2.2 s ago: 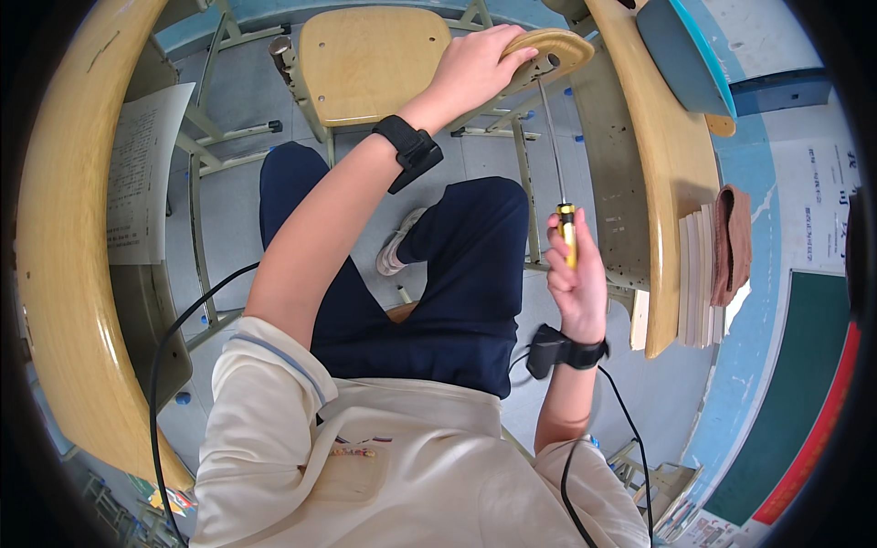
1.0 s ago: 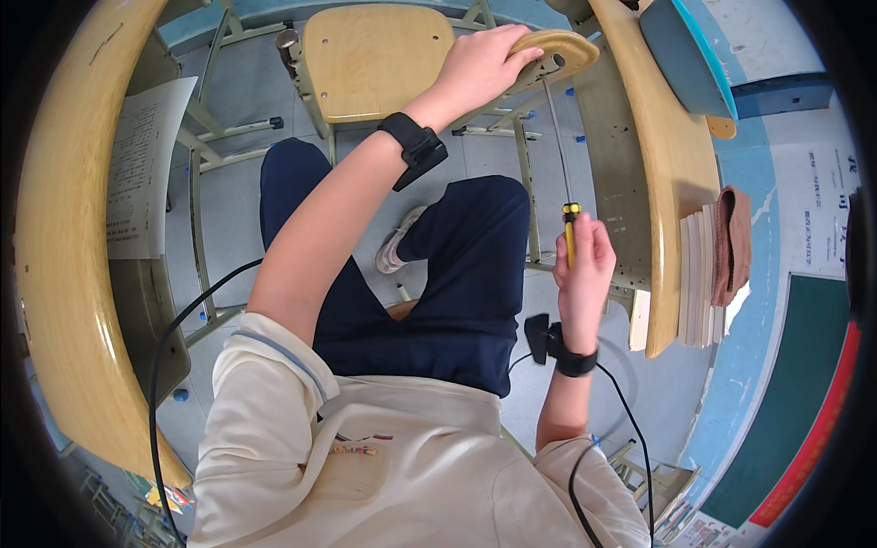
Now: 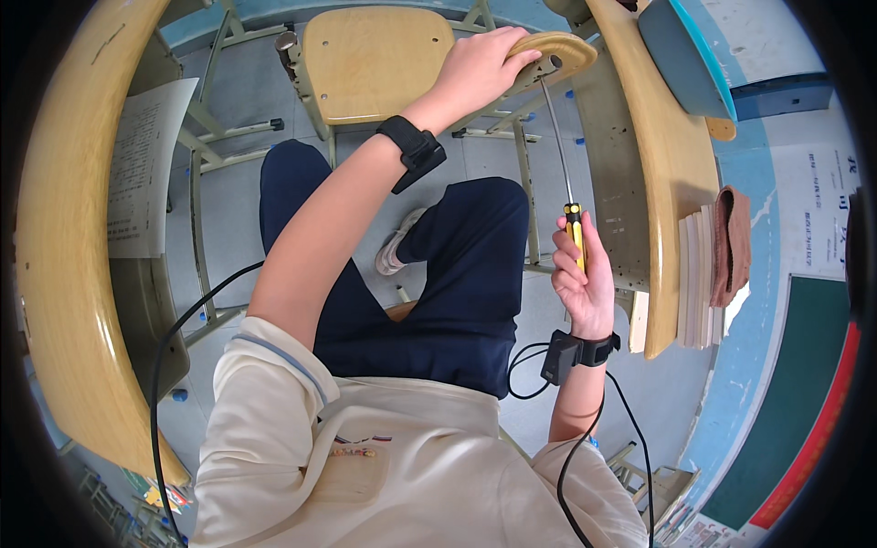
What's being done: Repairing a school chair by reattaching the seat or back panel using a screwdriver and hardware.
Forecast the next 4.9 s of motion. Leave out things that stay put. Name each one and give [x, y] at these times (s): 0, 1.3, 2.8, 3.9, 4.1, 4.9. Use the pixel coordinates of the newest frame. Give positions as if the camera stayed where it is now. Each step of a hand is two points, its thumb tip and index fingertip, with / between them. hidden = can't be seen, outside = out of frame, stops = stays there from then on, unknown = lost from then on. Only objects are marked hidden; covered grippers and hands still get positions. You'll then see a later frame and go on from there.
right hand: [589, 215]/[558, 215] [554, 218]/[573, 220] [580, 205]/[559, 212] [565, 218]/[552, 221] [586, 211]/[558, 220] [584, 213]/[561, 213]

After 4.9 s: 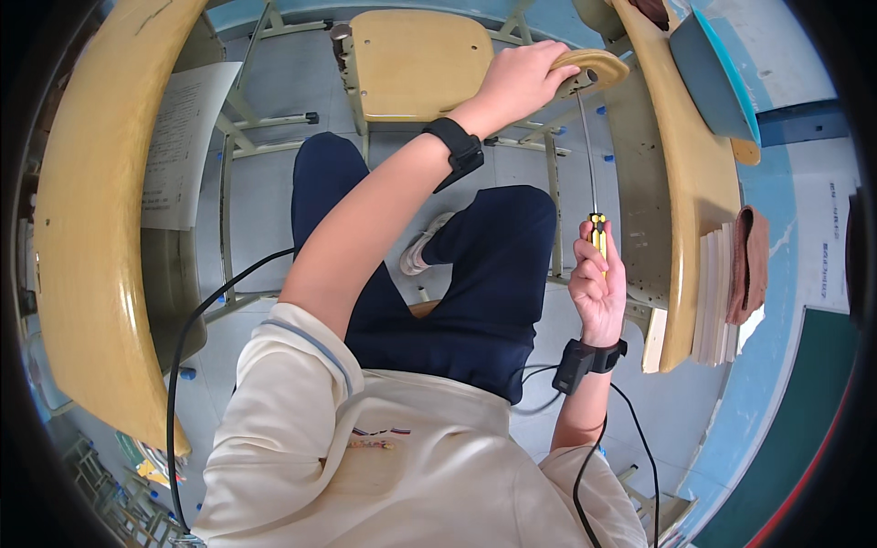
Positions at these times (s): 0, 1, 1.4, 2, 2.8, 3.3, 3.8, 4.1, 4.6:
right hand: [609, 224]/[589, 221] [598, 231]/[579, 231] [605, 228]/[576, 228] [611, 232]/[576, 225] [596, 234]/[594, 227] [604, 230]/[573, 225] [615, 230]/[584, 235] [602, 235]/[574, 236] [602, 235]/[578, 239]

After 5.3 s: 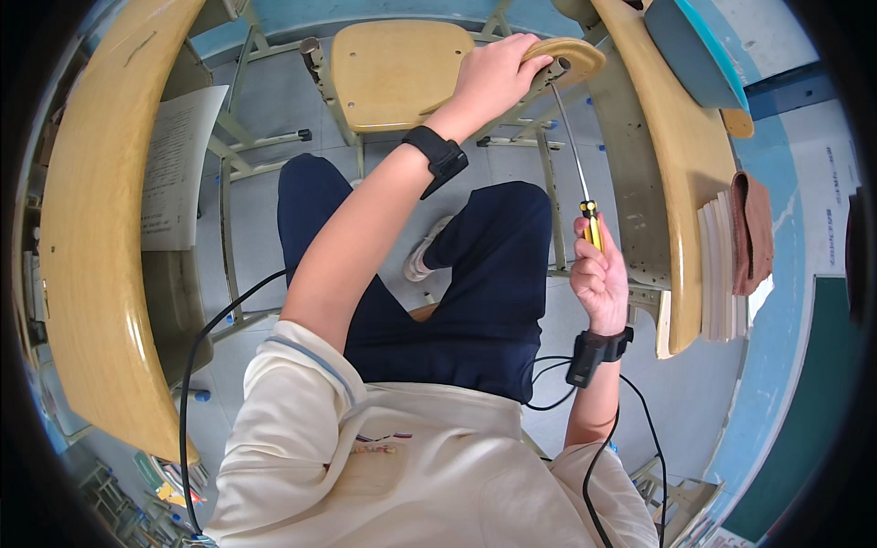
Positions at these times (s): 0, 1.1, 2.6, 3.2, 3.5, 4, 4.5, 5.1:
left hand: [551, 56]/[541, 48] [554, 57]/[541, 49] [551, 55]/[540, 47] [549, 55]/[538, 48] [548, 56]/[538, 48] [540, 64]/[526, 51] stops
right hand: [603, 215]/[586, 219] [586, 218]/[568, 234] [603, 214]/[585, 229] [595, 212]/[567, 229] [592, 212]/[580, 228] [573, 217]/[567, 232] [570, 219]/[557, 233] [593, 208]/[569, 231]

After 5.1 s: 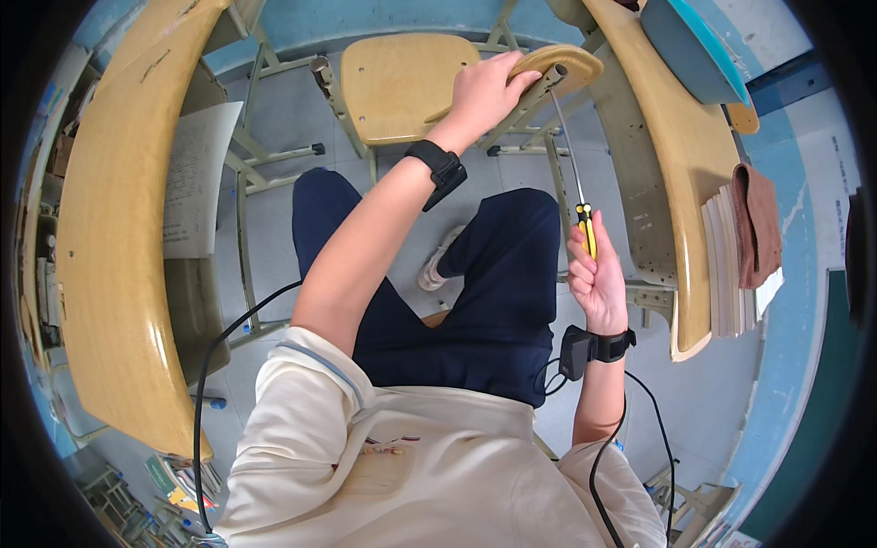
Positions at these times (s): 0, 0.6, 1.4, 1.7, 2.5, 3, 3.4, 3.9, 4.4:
yellow and black screwdriver: [582, 204] [574, 234] [527, 232] [522, 228] [501, 223] [479, 223] [538, 190] [555, 100] [558, 80]
wooden chair backrest panel: [532, 74] [520, 90] stops
left hand: [541, 71]/[526, 60] outside [193, 14]/[185, 15] [195, 12]/[187, 13] outside outside [343, 30]/[339, 48] [351, 91]/[347, 80] [373, 74]/[353, 76]
right hand: [601, 213]/[579, 235] [585, 241]/[572, 267] [541, 234]/[530, 262] [536, 230]/[525, 258] [516, 225]/[503, 255] [495, 225]/[484, 255] [540, 205]/[537, 215] [535, 116]/[530, 109] [536, 88]/[542, 99]

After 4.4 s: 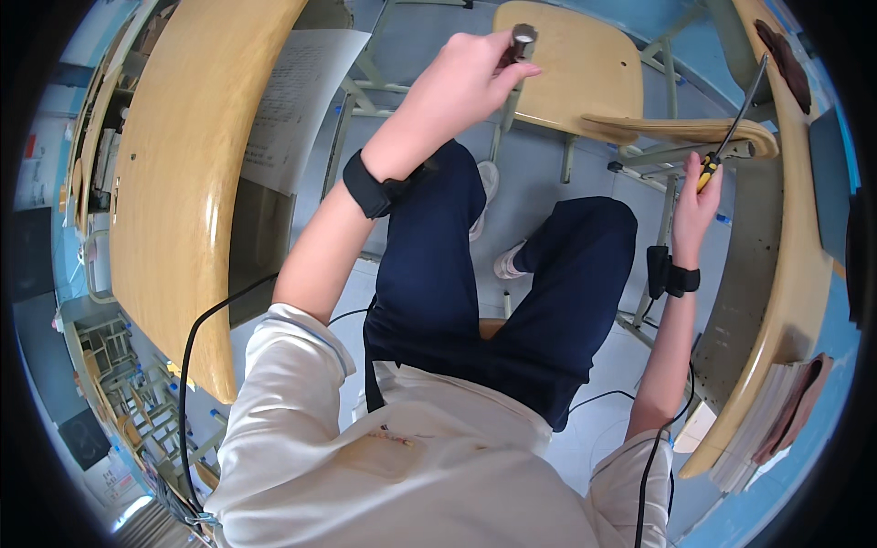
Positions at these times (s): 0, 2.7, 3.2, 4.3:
yellow and black screwdriver: [717, 153] hidden [652, 169] [640, 168]
left hand: [535, 66]/[510, 57] [398, 110]/[391, 109] [394, 118]/[392, 101] [386, 118]/[380, 114]

